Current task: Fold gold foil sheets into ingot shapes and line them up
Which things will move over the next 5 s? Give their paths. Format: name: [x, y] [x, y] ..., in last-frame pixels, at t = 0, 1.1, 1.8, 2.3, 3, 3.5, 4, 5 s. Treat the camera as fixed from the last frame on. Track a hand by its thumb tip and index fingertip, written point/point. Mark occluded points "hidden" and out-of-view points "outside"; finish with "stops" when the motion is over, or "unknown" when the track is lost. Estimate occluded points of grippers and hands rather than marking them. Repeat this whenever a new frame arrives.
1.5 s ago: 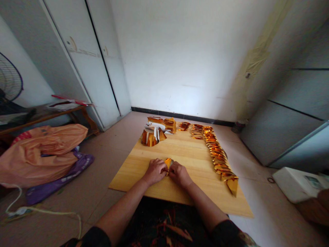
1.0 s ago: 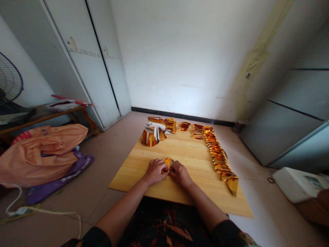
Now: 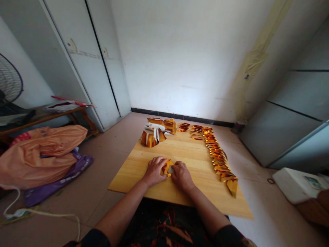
left hand: [165, 175]/[168, 160] [169, 174]/[172, 169] [166, 174]/[172, 170] [166, 168]/[169, 169] [165, 168]/[169, 169] [168, 168]/[169, 169] stops
right hand: [174, 174]/[170, 169] [172, 170]/[170, 169] [170, 178]/[169, 178] [176, 174]/[177, 175] [174, 172]/[174, 173] [176, 170]/[177, 172] [172, 169]/[173, 172] [178, 167]/[178, 168]

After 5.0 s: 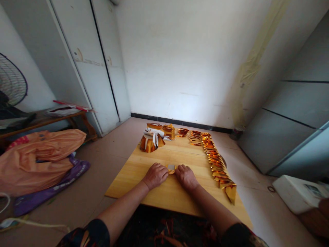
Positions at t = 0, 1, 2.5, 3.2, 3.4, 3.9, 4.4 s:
left hand: [167, 173]/[167, 174] [163, 167]/[168, 164] [164, 165]/[169, 166] [165, 167]/[170, 163] [164, 168]/[170, 162] [163, 170]/[167, 170] [163, 170]/[167, 167]
right hand: [176, 174]/[177, 174] [178, 167]/[178, 170] [179, 167]/[177, 168] [178, 168]/[177, 168] [178, 169]/[177, 169] [175, 170]/[175, 171] [175, 169]/[176, 171]

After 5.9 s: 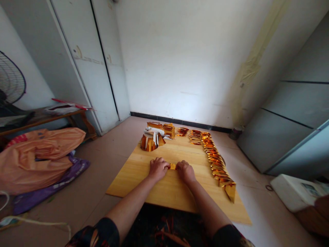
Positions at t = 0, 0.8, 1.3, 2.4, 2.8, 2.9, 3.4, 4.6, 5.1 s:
right hand: [179, 167]/[177, 169] [172, 167]/[178, 166] [182, 168]/[178, 167] [182, 167]/[179, 167] [172, 166]/[179, 164] [173, 167]/[179, 164] [178, 169]/[178, 166] stops

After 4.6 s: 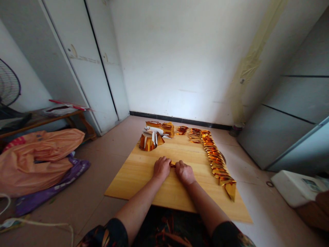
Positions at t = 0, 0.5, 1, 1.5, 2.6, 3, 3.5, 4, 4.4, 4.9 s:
left hand: [169, 163]/[170, 164] [168, 165]/[171, 163] [169, 165]/[171, 162] [169, 166]/[171, 162] [168, 168]/[169, 164] [168, 168]/[170, 161] [168, 168]/[170, 161] [169, 168]/[171, 165] [168, 170]/[171, 164] [167, 171]/[171, 163]

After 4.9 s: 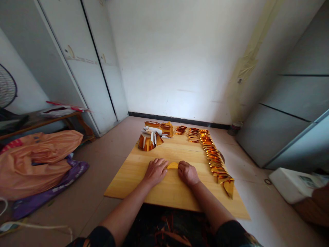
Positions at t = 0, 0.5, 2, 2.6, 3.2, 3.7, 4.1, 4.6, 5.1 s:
left hand: [167, 170]/[171, 162] [172, 174]/[176, 165] [170, 165]/[168, 155] [172, 164]/[171, 161] [175, 167]/[173, 162] [172, 169]/[174, 163] [172, 170]/[175, 161] [171, 167]/[174, 160] [175, 167]/[168, 153]
right hand: [180, 168]/[179, 170] [175, 170]/[174, 164] [178, 164]/[178, 165] [177, 166]/[176, 167] [177, 168]/[177, 169] [175, 168]/[175, 168] [178, 165]/[179, 169] [177, 167]/[175, 166] [178, 165]/[178, 168]

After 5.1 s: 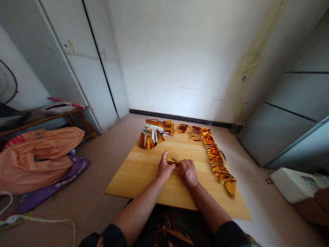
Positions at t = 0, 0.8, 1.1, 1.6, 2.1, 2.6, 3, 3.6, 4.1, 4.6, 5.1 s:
gold foil sheet: [174, 162] [174, 162] [174, 162] [177, 162] [194, 145] [186, 138] [182, 135] stops
left hand: [176, 165]/[169, 151] [175, 165]/[170, 152] [174, 165]/[170, 153] [173, 165]/[172, 154] [172, 167]/[173, 157] [172, 170]/[174, 161] [172, 172]/[175, 163] stops
right hand: [179, 163]/[178, 167] [180, 163]/[180, 166] [181, 163]/[180, 166] [183, 162]/[182, 165] [199, 146]/[199, 148] [190, 138]/[190, 140] [185, 135]/[185, 136] [184, 135]/[185, 136] [184, 134]/[185, 136] [184, 135]/[184, 136] [182, 138]/[181, 137]

